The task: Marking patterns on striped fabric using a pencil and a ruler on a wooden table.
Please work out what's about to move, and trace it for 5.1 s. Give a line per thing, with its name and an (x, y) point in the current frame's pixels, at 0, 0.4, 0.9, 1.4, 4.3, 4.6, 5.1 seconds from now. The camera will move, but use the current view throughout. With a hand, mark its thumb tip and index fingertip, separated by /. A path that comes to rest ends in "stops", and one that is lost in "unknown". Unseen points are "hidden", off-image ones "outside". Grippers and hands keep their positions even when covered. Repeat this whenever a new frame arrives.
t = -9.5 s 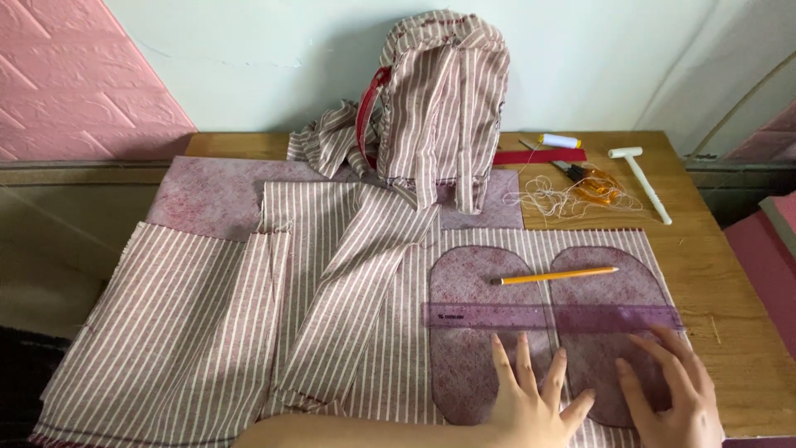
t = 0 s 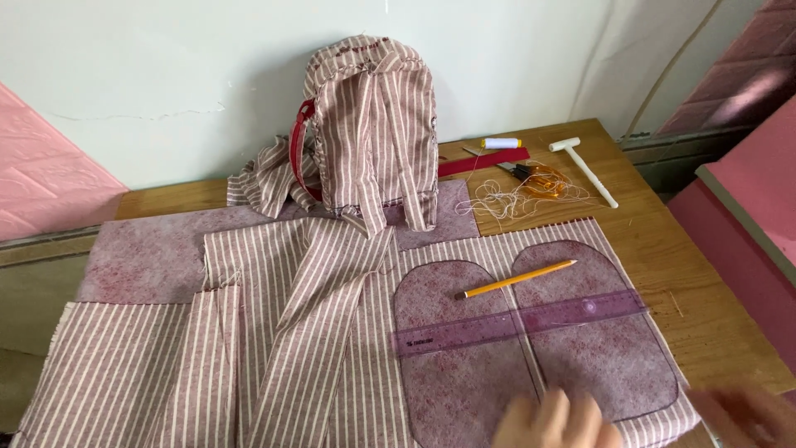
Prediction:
orange pencil: (516, 279) (516, 279) (533, 242) (662, 201) (583, 194) (610, 218) (544, 207)
left hand: (593, 419)/(587, 444) (559, 405)/(544, 354) (564, 414)/(543, 349) (576, 419)/(543, 337) (503, 344)/(513, 308) (517, 372)/(540, 342) (510, 356)/(534, 336)
right hand: (689, 393)/(696, 411) (568, 285)/(546, 257) (562, 254)/(555, 240) (618, 195)/(628, 202) (603, 197)/(589, 182) (575, 206)/(568, 214) (504, 199)/(493, 241)

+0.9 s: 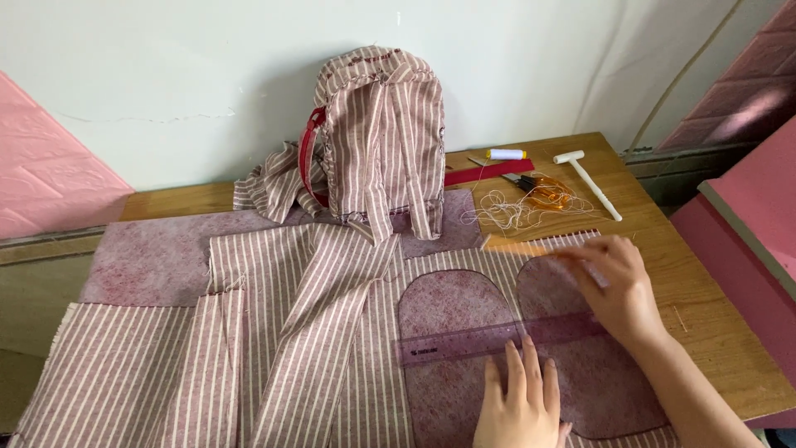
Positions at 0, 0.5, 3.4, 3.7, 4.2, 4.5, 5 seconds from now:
orange pencil: (541, 251) (669, 213) (589, 205) (618, 229) (554, 217) (552, 211) (546, 229)
left hand: (570, 426)/(549, 359) (583, 431)/(549, 348) (513, 354)/(522, 318) (524, 383)/(547, 352) (517, 366)/(541, 346) (517, 356)/(542, 336) (518, 358)/(541, 336)
right hand: (569, 264)/(563, 250) (624, 207)/(634, 214) (608, 209)/(594, 193) (582, 217)/(575, 225) (513, 208)/(500, 250) (503, 209)/(500, 245) (488, 229)/(483, 255)

